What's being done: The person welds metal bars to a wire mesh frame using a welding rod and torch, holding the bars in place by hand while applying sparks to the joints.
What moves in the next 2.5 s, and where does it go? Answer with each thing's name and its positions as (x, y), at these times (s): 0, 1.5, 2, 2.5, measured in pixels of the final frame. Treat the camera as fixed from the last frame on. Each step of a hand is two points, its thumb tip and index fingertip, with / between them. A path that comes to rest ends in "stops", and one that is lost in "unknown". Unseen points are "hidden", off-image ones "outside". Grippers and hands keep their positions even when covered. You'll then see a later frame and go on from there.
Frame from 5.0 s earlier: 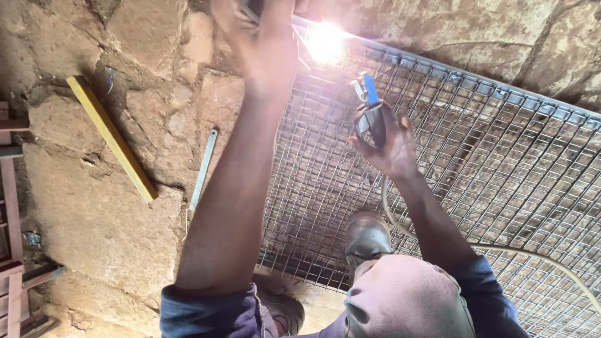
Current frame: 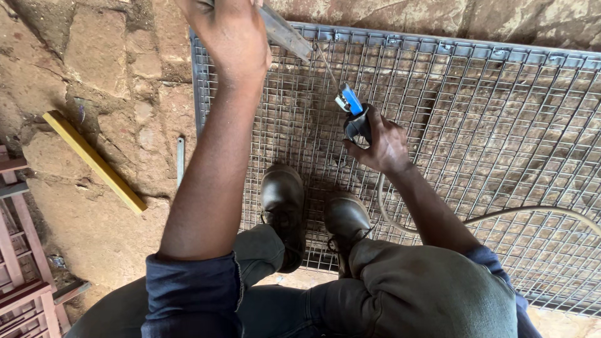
blue and black welding electrode holder with rod: (356, 116) (361, 116) (376, 136) (414, 148)
long grey angle iron bar: (268, 23) (271, 21) (247, 11) outside
right hand: (350, 141)/(369, 105) (352, 135)/(374, 102) (362, 154)/(388, 124) (392, 165)/(415, 149)

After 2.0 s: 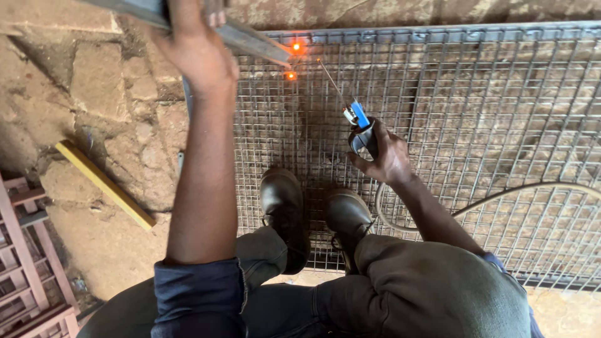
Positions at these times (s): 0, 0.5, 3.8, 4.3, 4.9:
blue and black welding electrode holder with rod: (363, 130) (403, 138) (386, 122) (386, 138) (411, 152)
long grey angle iron bar: (218, 24) (179, 13) hidden (389, 21) outside
right hand: (353, 149)/(374, 117) (383, 157)/(404, 138) (377, 140)/(398, 113) (375, 156)/(398, 125) (390, 172)/(415, 150)

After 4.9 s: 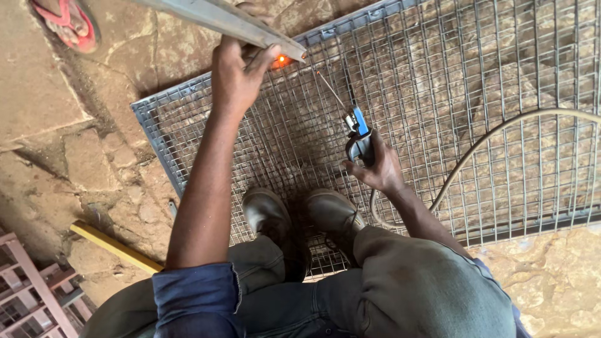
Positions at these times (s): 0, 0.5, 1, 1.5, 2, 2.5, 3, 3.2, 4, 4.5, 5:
blue and black welding electrode holder with rod: (361, 136) (371, 121) (360, 107) (360, 106) (408, 74) (521, 111) (567, 254) (464, 158) (370, 128) (314, 110) (310, 125)
long grey angle iron bar: (225, 21) (210, 10) (206, 13) (204, 17) (278, 42) outside (18, 6) (102, 4) (113, 5) (118, 9) (160, 15)
left hand: (275, 44)/(260, 19) (276, 42)/(259, 11) (274, 45)/(257, 14) (274, 47)/(260, 20) (264, 70)/(241, 20) (233, 25)/(218, 5) (231, 17)/outside outside outside/(201, 0) outside/(197, 1) outside/(209, 7)
right hand: (347, 161)/(367, 133) (354, 143)/(373, 120) (347, 130)/(365, 110) (346, 130)/(364, 109) (381, 98)/(400, 76) (460, 124)/(516, 102) (505, 241)/(550, 236) (431, 181)/(462, 160) unknown

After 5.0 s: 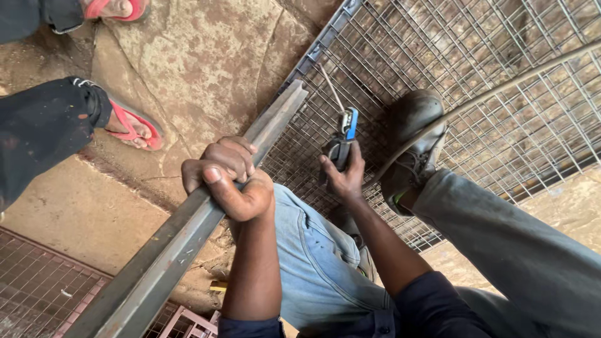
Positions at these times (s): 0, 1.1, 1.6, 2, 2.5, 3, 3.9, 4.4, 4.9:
blue and black welding electrode holder with rod: (343, 142) (342, 141) (342, 140) (341, 139) (345, 139) (352, 137) (370, 138) (376, 135) (382, 132)
long grey angle iron bar: (197, 216) (194, 216) (192, 217) (197, 217) (193, 220) (182, 226) (164, 234) (177, 222) (195, 235)
left hand: (211, 166)/(220, 170) (213, 163)/(223, 171) (214, 165)/(223, 170) (215, 162)/(224, 168) (213, 162)/(224, 168) (214, 157)/(225, 163) (200, 162)/(214, 169) (196, 174)/(213, 172) (234, 181)/(242, 170)
right hand: (322, 156)/(337, 140) (322, 156)/(334, 145) (322, 156)/(335, 142) (321, 154)/(333, 144) (324, 153)/(337, 139) (330, 153)/(343, 138) (353, 145)/(362, 135) (358, 141)/(370, 126) (365, 135)/(376, 124)

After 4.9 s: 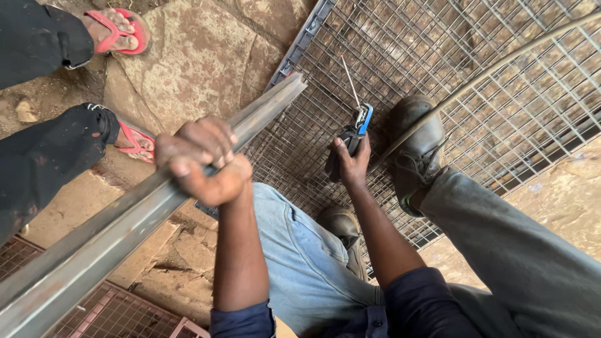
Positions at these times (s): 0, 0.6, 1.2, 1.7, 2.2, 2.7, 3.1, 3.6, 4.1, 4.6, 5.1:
blue and black welding electrode holder with rod: (354, 135) (354, 121) (341, 113) (339, 113) (338, 115) (346, 110) (350, 117) (355, 120) stops
long grey angle iron bar: (150, 202) (178, 156) (211, 138) (211, 136) (210, 138) (210, 136) (201, 132) (190, 117) (190, 104) (184, 109) (222, 44)
left hand: (180, 159)/(195, 155) (251, 111)/(242, 100) (285, 99)/(260, 88) (286, 97)/(262, 83) (285, 98)/(261, 89) (284, 102)/(259, 86) (264, 134)/(259, 89) (245, 126)/(245, 87) (215, 133)/(233, 83) (200, 145)/(231, 89) (231, 83)/(264, 36)
right hand: (337, 139)/(350, 129) (334, 125)/(347, 117) (323, 119)/(334, 118) (321, 118)/(331, 117) (321, 119)/(333, 116) (327, 116)/(338, 112) (333, 122)/(344, 118) (338, 123)/(347, 117) stops

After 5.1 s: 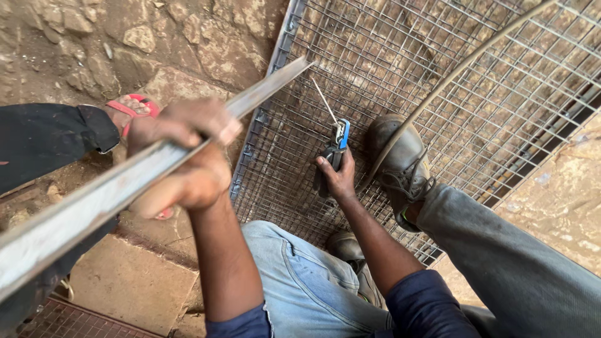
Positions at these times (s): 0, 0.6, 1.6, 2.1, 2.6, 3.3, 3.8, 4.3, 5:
blue and black welding electrode holder with rod: (338, 151) (330, 136) (323, 108) (322, 107) (326, 106) (315, 123) (326, 172) (308, 176) (298, 159)
long grey angle iron bar: (146, 167) (152, 86) (169, 81) (170, 49) (167, 54) (307, 38) (310, 50) (314, 63) (175, 48)
left hand: (153, 203)/(192, 139) (230, 99)/(244, 44) (283, 71)/(276, 36) (293, 46)/(300, 35) (292, 50)/(303, 44) (290, 34)/(289, 32) unknown
right hand: (319, 159)/(329, 148) (311, 144)/(323, 134) (303, 116)/(316, 113) (302, 116)/(314, 111) (305, 116)/(318, 110) (295, 136)/(309, 128) (305, 186)/(321, 171) (290, 193)/(305, 179) (284, 170)/(289, 167)

